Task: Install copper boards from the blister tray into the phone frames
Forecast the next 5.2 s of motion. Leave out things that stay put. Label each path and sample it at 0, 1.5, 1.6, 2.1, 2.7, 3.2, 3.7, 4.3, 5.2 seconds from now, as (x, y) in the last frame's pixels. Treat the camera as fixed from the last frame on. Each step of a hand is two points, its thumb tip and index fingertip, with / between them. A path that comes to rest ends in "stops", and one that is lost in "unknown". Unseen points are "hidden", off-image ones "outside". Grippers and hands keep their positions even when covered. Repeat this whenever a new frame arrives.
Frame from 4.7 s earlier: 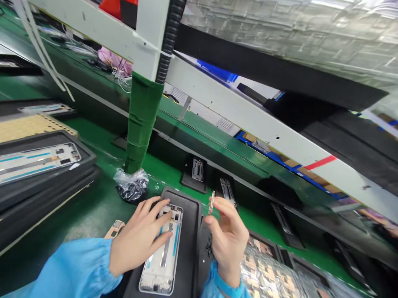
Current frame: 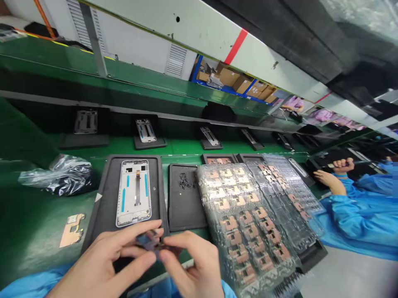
copper circuit board: (151, 242) (129, 203) (130, 203) (126, 207) (161, 189) (172, 151) (132, 164) (132, 166) (137, 166)
left hand: (148, 250)/(152, 228) (123, 206)/(130, 181) (123, 208)/(130, 181) (123, 209)/(130, 182) (140, 183)/(151, 187) (141, 191)/(146, 175) (116, 220)/(147, 202) (128, 213)/(151, 195) (125, 199)/(139, 183)
right hand: (160, 261)/(161, 252) (138, 199)/(140, 200) (138, 201)/(140, 201) (139, 199)/(138, 199) (145, 196)/(155, 189) (171, 155)/(167, 148) (132, 168)/(122, 165) (132, 168)/(122, 165) (154, 167)/(141, 154)

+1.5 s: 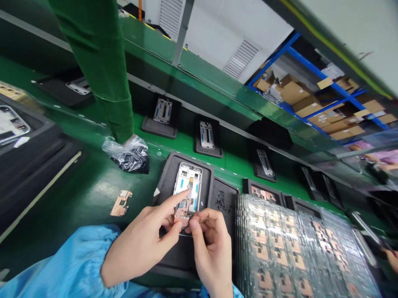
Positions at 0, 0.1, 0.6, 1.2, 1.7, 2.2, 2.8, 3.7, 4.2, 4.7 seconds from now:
copper circuit board: (182, 215) (184, 216) (182, 221) (236, 232) (244, 179) (190, 171) stops
black foam tray: (162, 115) (162, 115) (162, 115) (162, 115) (162, 115) (162, 115) (162, 115) (162, 115) (162, 115) (197, 131)
silver phone frame: (163, 110) (163, 110) (163, 110) (163, 110) (163, 110) (163, 110) (163, 110) (163, 110) (163, 110) (198, 124)
left hand: (181, 220)/(189, 192) (180, 222)/(190, 192) (184, 226)/(187, 192) (219, 217)/(219, 219) (196, 208)/(203, 191) (195, 256)/(213, 235) (195, 241)/(220, 231) (178, 207)/(196, 198) (156, 179)/(162, 179) (191, 133)/(186, 127)
right hand: (194, 218)/(195, 219) (193, 219)/(194, 219) (202, 225)/(198, 222) (224, 238)/(236, 234) (243, 186)/(242, 175) (191, 177)/(184, 171) (191, 176)/(182, 169) (211, 184)/(204, 166) (230, 166)/(226, 165) (206, 211)/(206, 217)

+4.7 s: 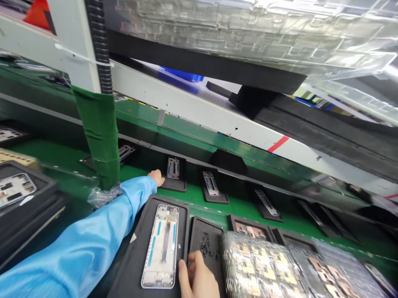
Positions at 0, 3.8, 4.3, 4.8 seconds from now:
copper circuit board: hidden outside (156, 294) (147, 263)
black foam tray: (155, 251) (201, 190) stops
silver phone frame: (162, 246) (203, 186) stops
black foam tray: (173, 174) (156, 262) stops
silver phone frame: (173, 168) (155, 247) stops
right hand: (184, 256)/(184, 264) outside (203, 256)/(199, 256) (203, 247)/(200, 252)

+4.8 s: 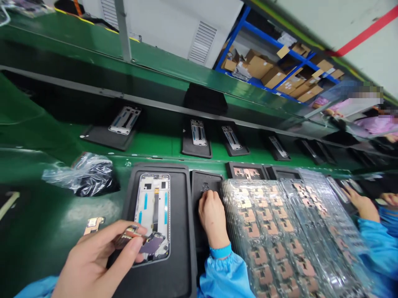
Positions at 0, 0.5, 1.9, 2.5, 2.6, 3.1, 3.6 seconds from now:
copper circuit board: (143, 240) (151, 246) (149, 268) (142, 278) (143, 277) (150, 268) (232, 243)
small black rubber part: (205, 191) (196, 217) (166, 257) (159, 267) (161, 267) (166, 256) hidden
left hand: (143, 234)/(139, 230) (153, 240)/(155, 242) (149, 265)/(154, 276) (150, 266)/(145, 273) (150, 266)/(146, 272) (154, 259)/(148, 271) (178, 247)/(183, 222)
right hand: (204, 195)/(202, 200) (196, 226)/(191, 234) (174, 251)/(168, 266) (163, 261)/(161, 270) (164, 259)/(160, 270) (173, 264)/(164, 256) (250, 241)/(220, 224)

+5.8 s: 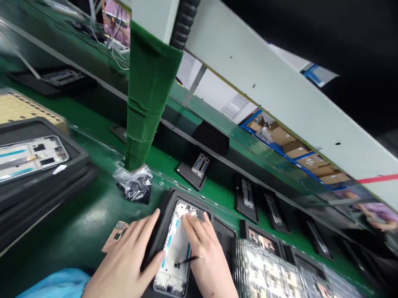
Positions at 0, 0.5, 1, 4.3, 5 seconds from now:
copper circuit board: (188, 212) (188, 216) (190, 162) (177, 146) (177, 146)
black foam tray: (177, 248) (173, 262) (180, 194) (177, 156) (177, 156)
silver phone frame: (176, 248) (178, 249) (182, 179) (172, 152) (172, 152)
black foam tray: (195, 167) (195, 167) (210, 174) (203, 251) (203, 251)
silver phone frame: (200, 165) (200, 165) (211, 169) (198, 245) (198, 245)
left hand: (162, 246)/(164, 215) (159, 241)/(161, 227) (174, 173)/(170, 169) unknown
right hand: (193, 234)/(177, 211) (215, 223)/(200, 204) (207, 184)/(211, 183) unknown

